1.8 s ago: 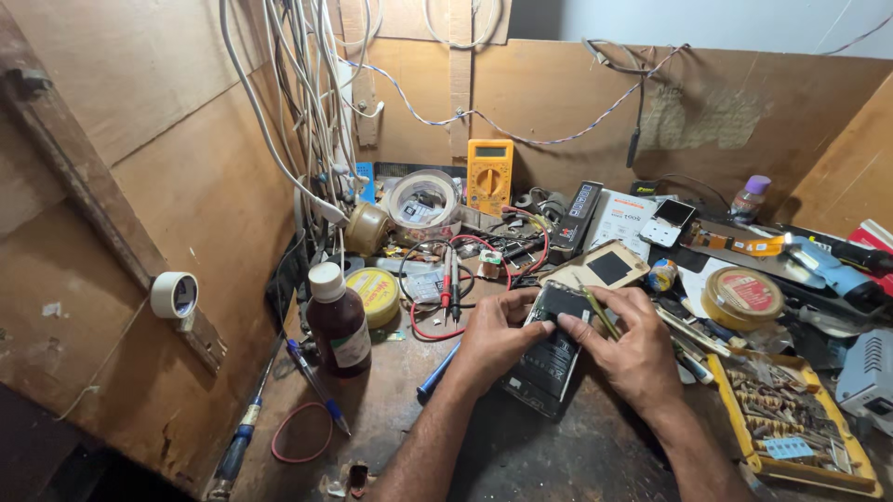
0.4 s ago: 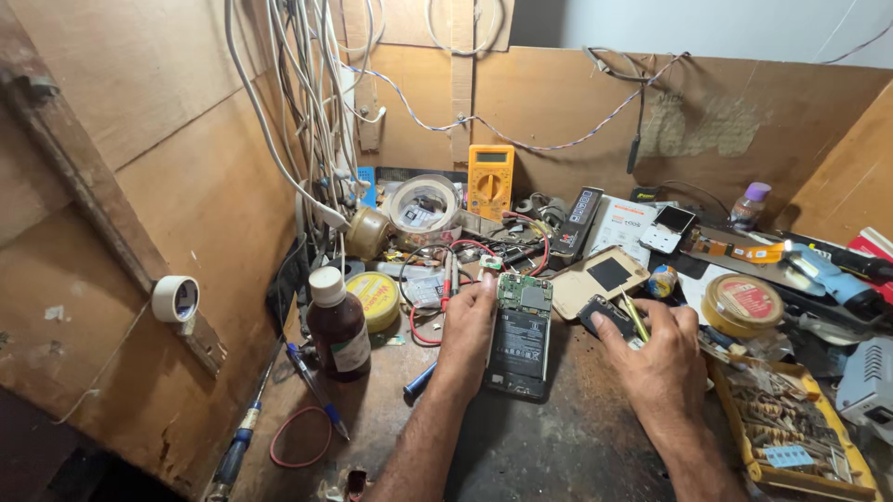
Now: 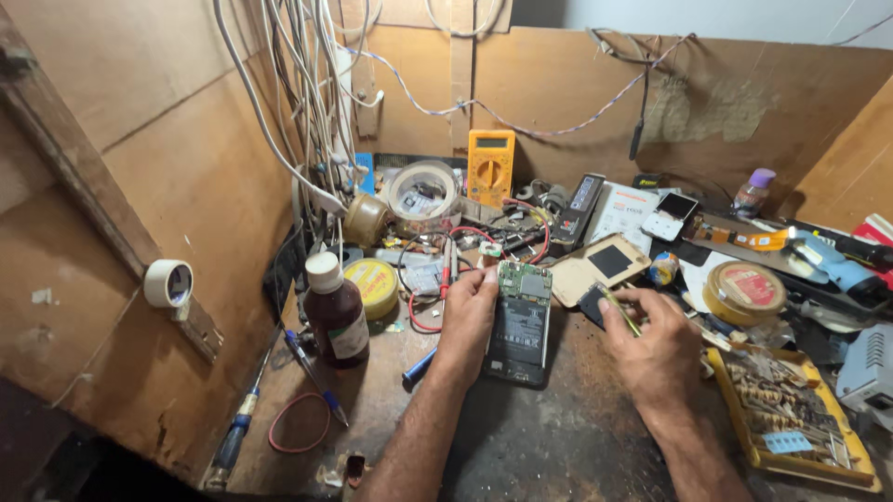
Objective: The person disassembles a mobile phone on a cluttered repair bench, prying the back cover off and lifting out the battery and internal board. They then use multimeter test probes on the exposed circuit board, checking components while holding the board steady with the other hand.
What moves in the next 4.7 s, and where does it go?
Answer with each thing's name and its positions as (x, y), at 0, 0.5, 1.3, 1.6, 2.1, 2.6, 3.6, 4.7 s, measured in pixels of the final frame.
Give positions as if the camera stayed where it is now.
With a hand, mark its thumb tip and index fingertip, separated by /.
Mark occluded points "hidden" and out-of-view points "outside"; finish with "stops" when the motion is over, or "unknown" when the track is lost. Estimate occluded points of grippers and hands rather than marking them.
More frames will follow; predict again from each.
opened smartphone with exposed battery and green board: (520, 325) (514, 321) (515, 312) (522, 310) (530, 312) stops
thin yellow-green screwdriver: (619, 311) (632, 304) (628, 294) (625, 294) hidden hidden hidden hidden
left hand: (493, 269)/(511, 281) (482, 266)/(505, 275) (512, 278)/(506, 268) (522, 289)/(514, 262) (525, 292)/(516, 256) (524, 297)/(530, 267) (521, 294)/(523, 266) (521, 299)/(520, 269)
right hand: (607, 301)/(621, 294) (620, 295)/(630, 292) (612, 285)/(626, 281) (604, 282)/(613, 284) (561, 280)/(564, 266) (569, 277)/(573, 281) (555, 277)/(550, 283) (542, 290)/(537, 280)

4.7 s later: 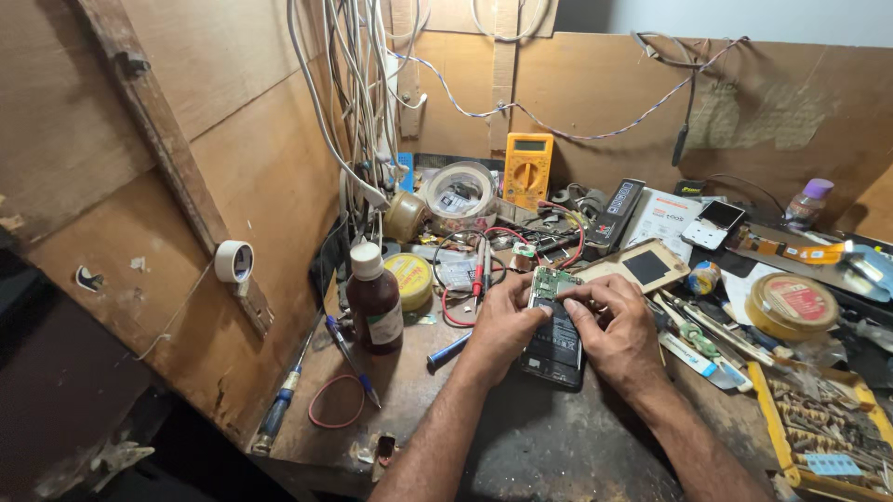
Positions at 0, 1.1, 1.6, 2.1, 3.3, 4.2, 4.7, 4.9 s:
opened smartphone with exposed battery and green board: (555, 329) (553, 331) (552, 332) (551, 335) (559, 332) (564, 308) (528, 280) (523, 282)
left hand: (547, 313)/(548, 282) (548, 316)/(549, 279) (548, 316)/(549, 280) (550, 318)/(552, 283) (551, 314)/(553, 275) (527, 280)/(551, 280) (538, 287)/(545, 280) (533, 287)/(534, 282)
right hand: (568, 306)/(565, 295) (575, 299)/(570, 293) (565, 303)/(562, 295) (567, 300)/(569, 296) (620, 278)/(620, 279) (620, 285)/(615, 289) (571, 304)/(561, 301) (588, 285)/(590, 282)

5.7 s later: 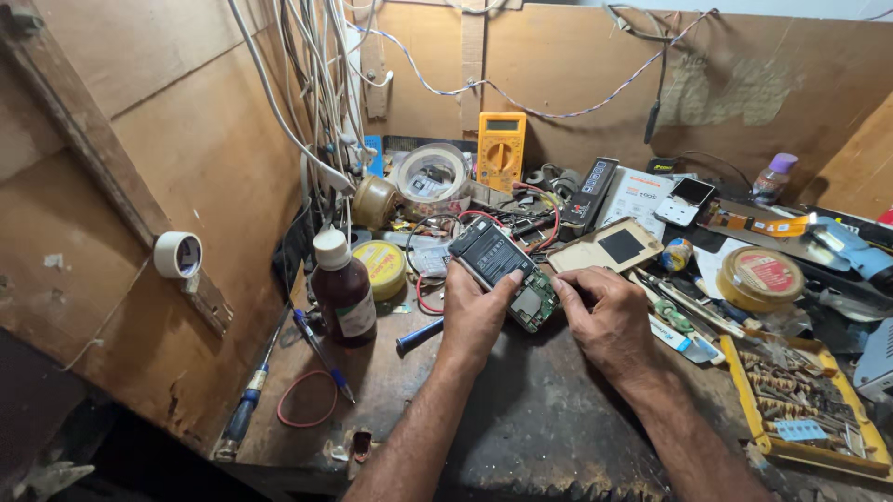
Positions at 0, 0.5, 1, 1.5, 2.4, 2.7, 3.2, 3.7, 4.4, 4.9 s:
right hand: (558, 283)/(560, 276) (556, 293)/(558, 289) (556, 289)/(559, 286) (558, 288)/(561, 285) (558, 293)/(560, 288) (559, 295)/(560, 289) (576, 270)/(579, 266) (671, 271)/(675, 268) (671, 302)/(679, 294) (675, 306)/(681, 306)

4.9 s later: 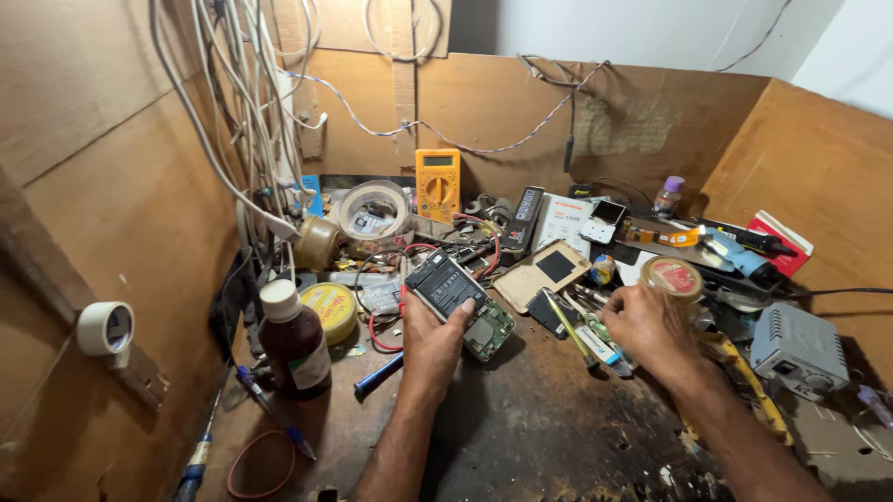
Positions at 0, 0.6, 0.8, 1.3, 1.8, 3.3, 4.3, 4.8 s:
metal tweezers: (600, 310) (626, 285) (570, 306) (536, 295) (514, 315) (510, 312) (534, 301) (580, 297)
left hand: (469, 302)/(444, 280) (467, 301)/(439, 280) (466, 302)/(441, 283) (459, 303)/(425, 280) (457, 302)/(425, 278) (456, 299)/(422, 281) (438, 290)/(432, 282) (439, 291)/(437, 285)
right hand: (604, 317)/(609, 316) (621, 287)/(617, 281) (564, 320)/(569, 320) (533, 300)/(529, 292) (525, 322)/(522, 310) (524, 320)/(523, 309) (542, 309)/(545, 301) (587, 307)/(595, 304)

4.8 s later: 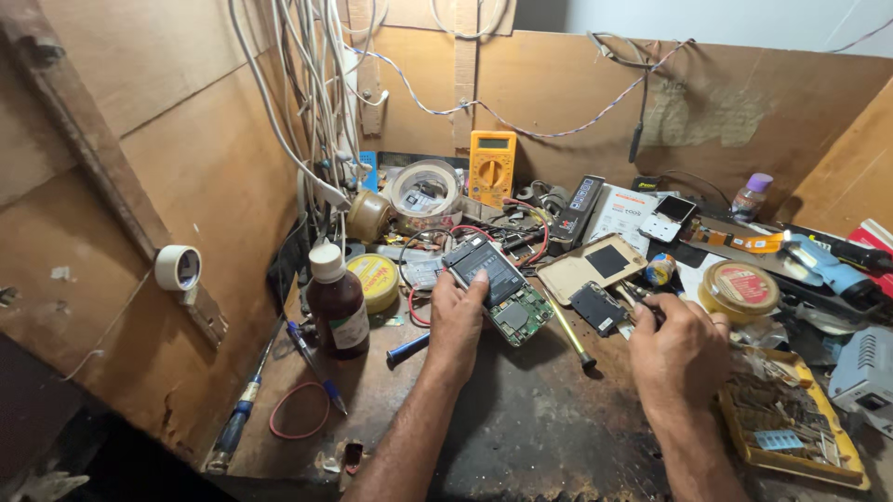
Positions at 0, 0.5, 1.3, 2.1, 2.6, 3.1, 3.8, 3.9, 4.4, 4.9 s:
opened smartphone with exposed battery and green board: (497, 289) (501, 285) (527, 289) (547, 328) (496, 289) (499, 292) (510, 312) (511, 313) (514, 317) (513, 321)
thin yellow-green screwdriver: (569, 332) (569, 332) (569, 332) (563, 325) (561, 322) (596, 303) (635, 302) (635, 308) (657, 319) (657, 319)
left hand: (483, 274)/(481, 269) (492, 275)/(487, 270) (511, 287)/(510, 280) (518, 284)/(577, 315) (463, 258)/(516, 263) (470, 264)/(515, 265) (483, 263)/(540, 293) (483, 265)/(540, 292) (493, 270)/(543, 298) (490, 273)/(541, 297)
right hand: (639, 307)/(648, 306) (623, 296)/(637, 290) (591, 298)/(582, 306) (608, 283)/(604, 284) (557, 335)/(563, 314) (608, 310)/(604, 302) (639, 292)/(647, 291) (613, 285)/(619, 284) (550, 256)/(542, 254) (553, 267)/(554, 264)

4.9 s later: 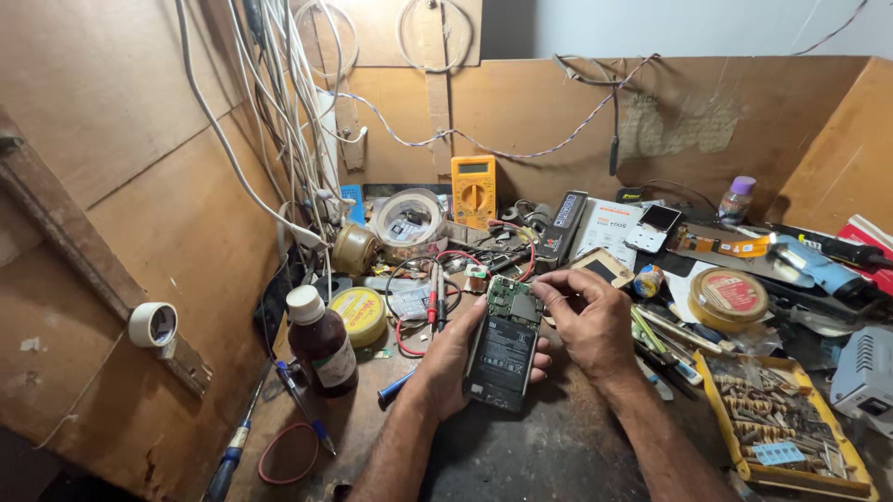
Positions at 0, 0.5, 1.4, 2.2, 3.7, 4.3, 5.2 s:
right hand: (538, 286)/(539, 283) (535, 294)/(533, 285) (535, 305)/(535, 287) (536, 292)/(540, 289) (555, 284)/(544, 292) (554, 284)/(553, 289) (523, 305)/(519, 309)

